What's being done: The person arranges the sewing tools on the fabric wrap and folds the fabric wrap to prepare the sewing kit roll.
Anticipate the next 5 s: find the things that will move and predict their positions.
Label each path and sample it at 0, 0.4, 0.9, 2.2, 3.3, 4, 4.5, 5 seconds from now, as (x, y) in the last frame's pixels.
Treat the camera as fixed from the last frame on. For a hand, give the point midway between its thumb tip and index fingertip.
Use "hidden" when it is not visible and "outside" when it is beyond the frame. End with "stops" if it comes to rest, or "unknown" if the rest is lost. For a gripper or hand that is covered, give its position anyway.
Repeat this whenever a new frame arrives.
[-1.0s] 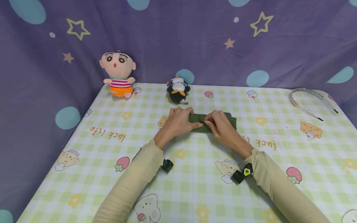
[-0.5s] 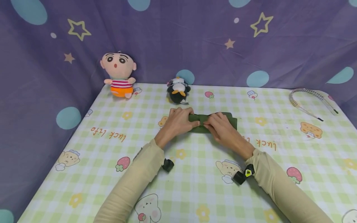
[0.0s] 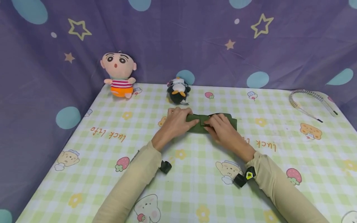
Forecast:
left hand: (191, 120) (176, 114) (172, 118) stops

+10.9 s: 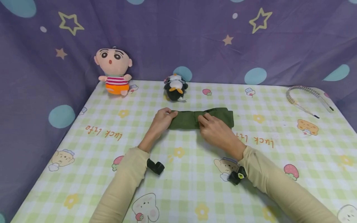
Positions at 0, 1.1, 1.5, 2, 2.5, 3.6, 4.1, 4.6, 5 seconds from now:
left hand: (171, 115) (171, 114) (171, 113) (171, 113) (171, 113) (172, 112) (188, 112) (192, 113) (191, 113)
right hand: (199, 125) (197, 117) (198, 116) (197, 115) (197, 117) (196, 112) (196, 111) (197, 112) (196, 118)

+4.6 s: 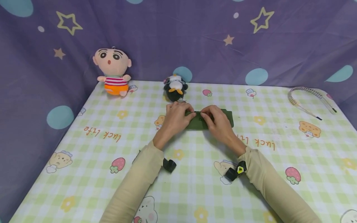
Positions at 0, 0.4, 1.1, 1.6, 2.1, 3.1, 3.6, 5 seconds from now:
right hand: (197, 114) (196, 120) (196, 124) (196, 123) (197, 119) (197, 122) (196, 118) unknown

